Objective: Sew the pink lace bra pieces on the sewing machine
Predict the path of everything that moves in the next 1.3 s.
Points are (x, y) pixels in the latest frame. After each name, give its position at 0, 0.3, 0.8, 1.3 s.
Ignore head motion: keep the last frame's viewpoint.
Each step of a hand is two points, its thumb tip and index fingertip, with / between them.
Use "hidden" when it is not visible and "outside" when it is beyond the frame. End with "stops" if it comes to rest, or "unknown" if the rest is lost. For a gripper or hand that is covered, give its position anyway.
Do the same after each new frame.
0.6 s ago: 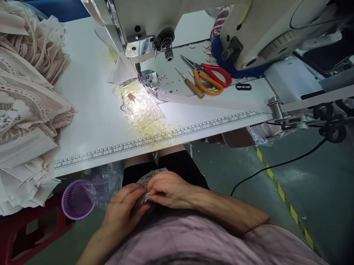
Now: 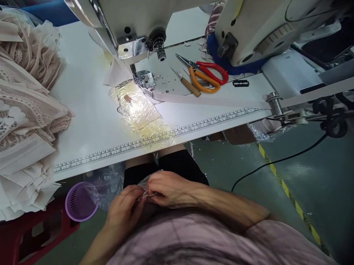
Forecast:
pink lace bra piece: (144, 188) (151, 185) (151, 188) (151, 190)
left hand: (142, 196)/(144, 194) (133, 194)/(136, 196) (127, 200)/(130, 199) (122, 200)/(124, 201)
right hand: (151, 197)/(153, 199) (166, 181)/(170, 185) (162, 176)/(167, 168) (164, 182)/(165, 179)

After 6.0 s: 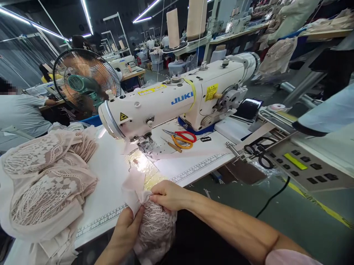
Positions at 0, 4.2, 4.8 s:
pink lace bra piece: (152, 221) hidden (144, 179)

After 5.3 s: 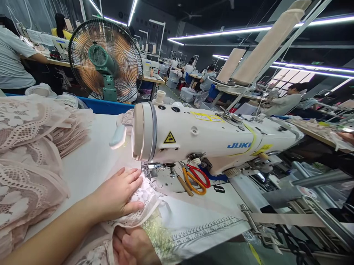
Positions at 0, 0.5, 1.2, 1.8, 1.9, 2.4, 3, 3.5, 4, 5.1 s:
pink lace bra piece: (133, 215) (120, 213) (111, 232) (112, 231) (112, 230) (113, 220) (113, 224) (112, 209) (123, 215) (128, 216)
left hand: (142, 205)/(143, 180) (129, 197)/(137, 178) (127, 205)/(125, 212) (135, 199)/(134, 207) (133, 199)/(137, 203) (129, 185)/(141, 182) (130, 194)/(130, 197) (125, 168)/(122, 173) (133, 195)/(134, 197) (142, 188)/(137, 188)
right hand: (118, 243)/(98, 225) (113, 237)/(93, 215) (154, 214)/(152, 209) (148, 212)/(145, 194) (147, 209)/(146, 191) (140, 198)/(143, 177) (147, 218)/(149, 216) (128, 227)/(123, 219) (144, 213)/(139, 198) (145, 203)/(144, 193)

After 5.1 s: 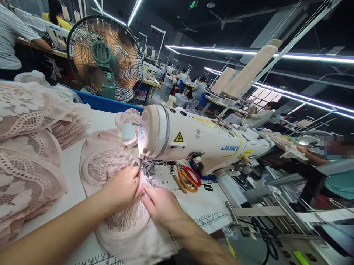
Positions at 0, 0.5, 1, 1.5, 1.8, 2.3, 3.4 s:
pink lace bra piece: (126, 212) (127, 209) (136, 203) (131, 186) (131, 180) (130, 182) (127, 163)
left hand: (141, 186)/(136, 186) (141, 183)/(135, 182) (137, 223)/(140, 181) (124, 193)/(127, 164) (123, 185)/(126, 158) (127, 169)/(125, 157) (136, 199)/(137, 200)
right hand: (144, 199)/(141, 190) (143, 194)/(142, 184) (151, 206)/(148, 201) (147, 193)/(143, 182) (149, 196)/(143, 180) (150, 199)/(146, 195) (159, 213)/(151, 209)

